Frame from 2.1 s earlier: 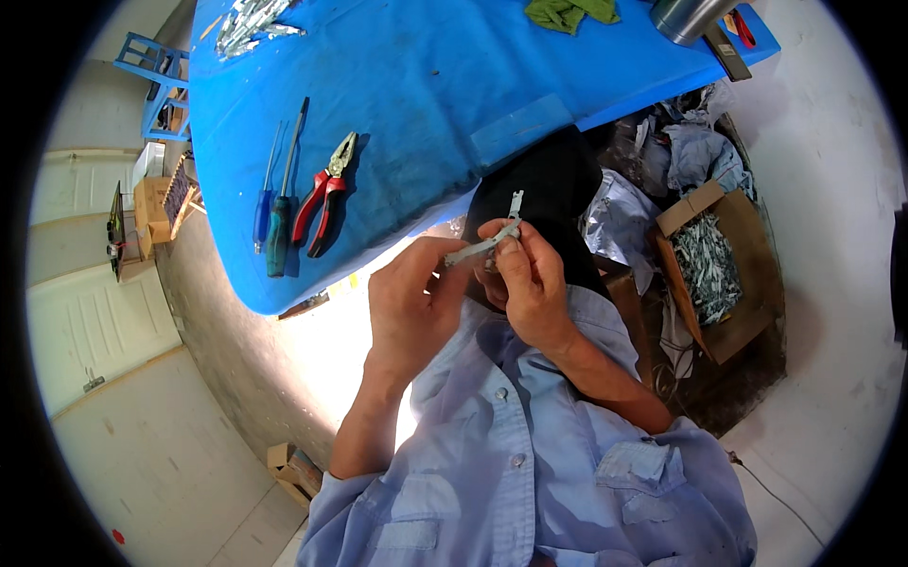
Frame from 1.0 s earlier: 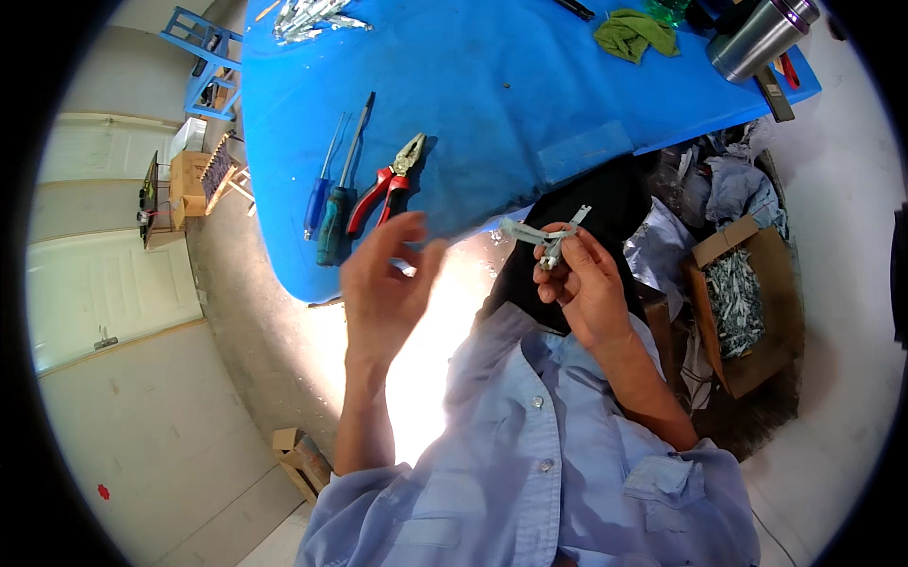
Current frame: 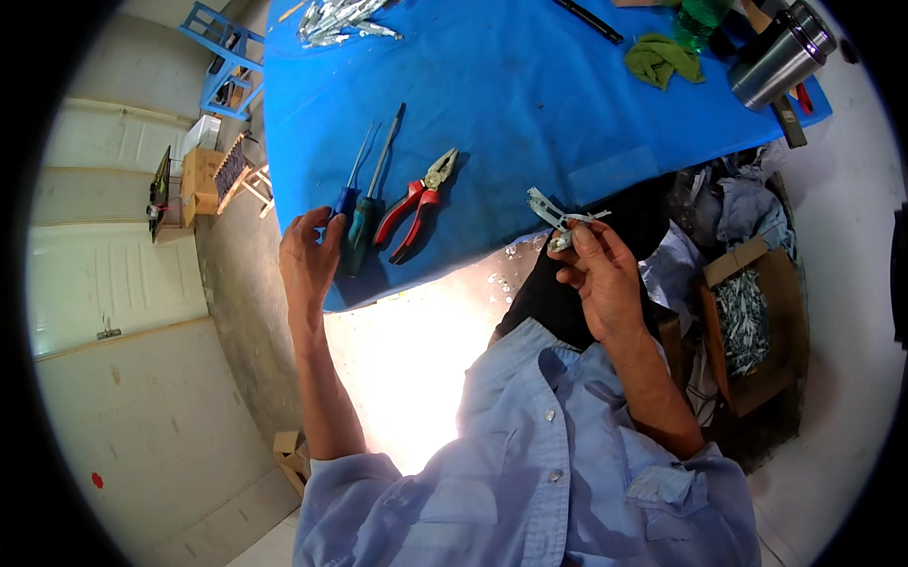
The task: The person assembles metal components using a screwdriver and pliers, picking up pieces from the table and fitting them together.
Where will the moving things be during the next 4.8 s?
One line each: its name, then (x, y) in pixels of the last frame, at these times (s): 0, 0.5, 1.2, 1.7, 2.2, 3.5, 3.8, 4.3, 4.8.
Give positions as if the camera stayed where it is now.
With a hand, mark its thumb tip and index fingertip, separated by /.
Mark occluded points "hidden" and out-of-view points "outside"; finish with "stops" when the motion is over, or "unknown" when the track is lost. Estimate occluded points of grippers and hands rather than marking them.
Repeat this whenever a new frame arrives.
silver metal hinged component: (560, 221) (570, 218) (573, 224) (577, 223) (568, 217) (555, 215) (559, 193) (526, 173) (523, 179)
green-handled screwdriver: (370, 198) (378, 199) (464, 301) (480, 310) (479, 309) (456, 287) (443, 277) (404, 240) (386, 165)
left hand: (338, 219)/(327, 211) (359, 242)/(347, 227) (401, 346)/(397, 304) (409, 351)/(417, 313) (405, 354)/(408, 312) (414, 329)/(416, 292) (396, 324)/(396, 285) (373, 289)/(371, 256) (343, 231)/(325, 197)
right hand: (580, 229)/(570, 224) (587, 224)/(572, 214) (584, 227)/(571, 209) (585, 226)/(572, 208) (573, 222)/(570, 211) (564, 222)/(563, 206) (573, 203)/(566, 192) (535, 180)/(541, 171) (537, 191)/(537, 174)

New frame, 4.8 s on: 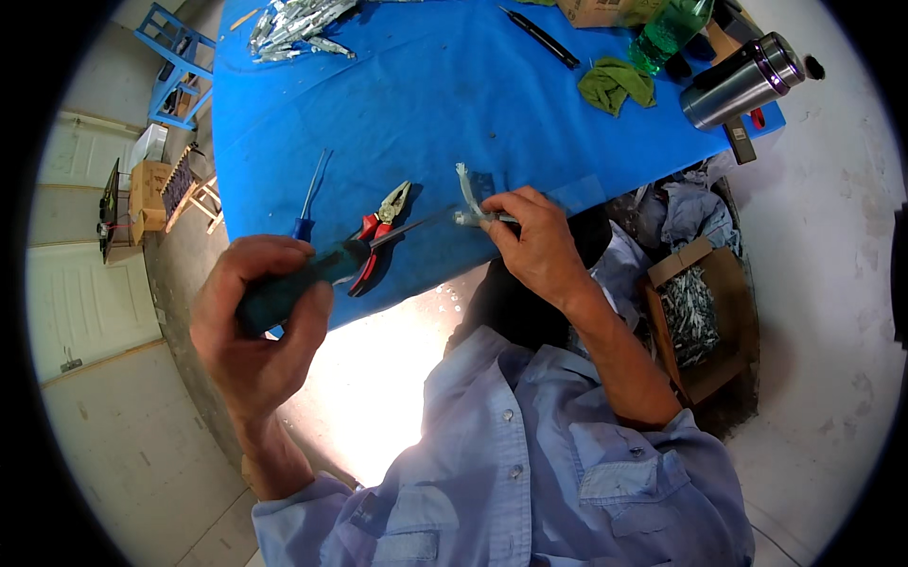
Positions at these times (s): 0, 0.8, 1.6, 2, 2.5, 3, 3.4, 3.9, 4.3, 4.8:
green-handled screwdriver: (362, 248) (404, 215) (415, 155) (432, 101) (409, 123) (462, 86) (471, 119) (486, 107) (495, 138) (506, 140)
left hand: (311, 286)/(293, 257) (352, 222)/(347, 197) (424, 158)/(413, 138) (453, 107)/(428, 92) (439, 127)/(414, 117) (492, 102)/(438, 78) (426, 93)/(392, 75) (363, 225)/(353, 224) (410, 247)/(405, 235) (460, 226)/(465, 211)
right hand: (488, 220)/(488, 203) (486, 221)/(488, 204) (484, 222)/(487, 207) (482, 221)/(485, 208) (478, 229)/(489, 204) (396, 185)/(408, 129) (395, 125)/(406, 124) (409, 100)/(426, 110) (410, 132)/(425, 144) (425, 136)/(435, 141)

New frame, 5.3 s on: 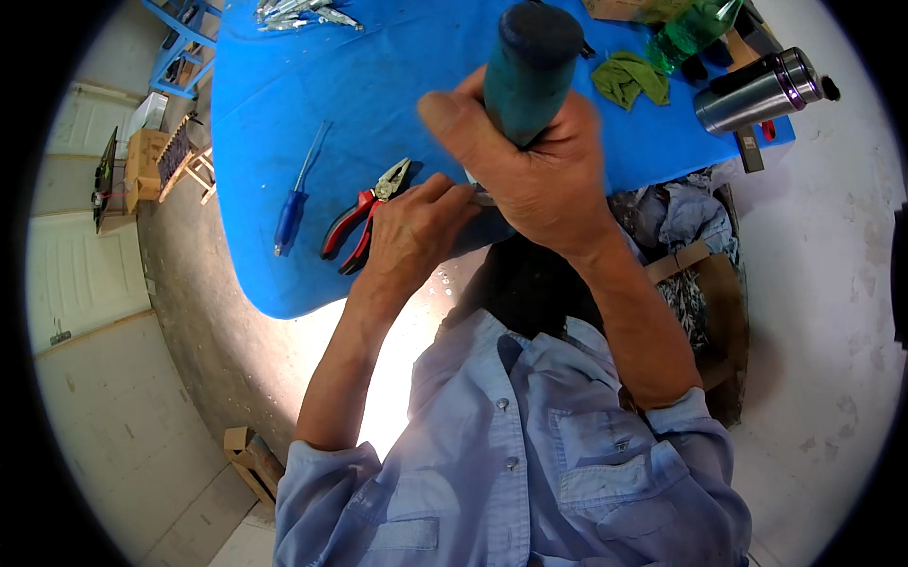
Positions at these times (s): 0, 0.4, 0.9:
green-handled screwdriver: (521, 120) (578, 121) (651, 144)
right hand: (432, 120)/(441, 128) (493, 102)/(503, 116) (582, 99)/(580, 123)

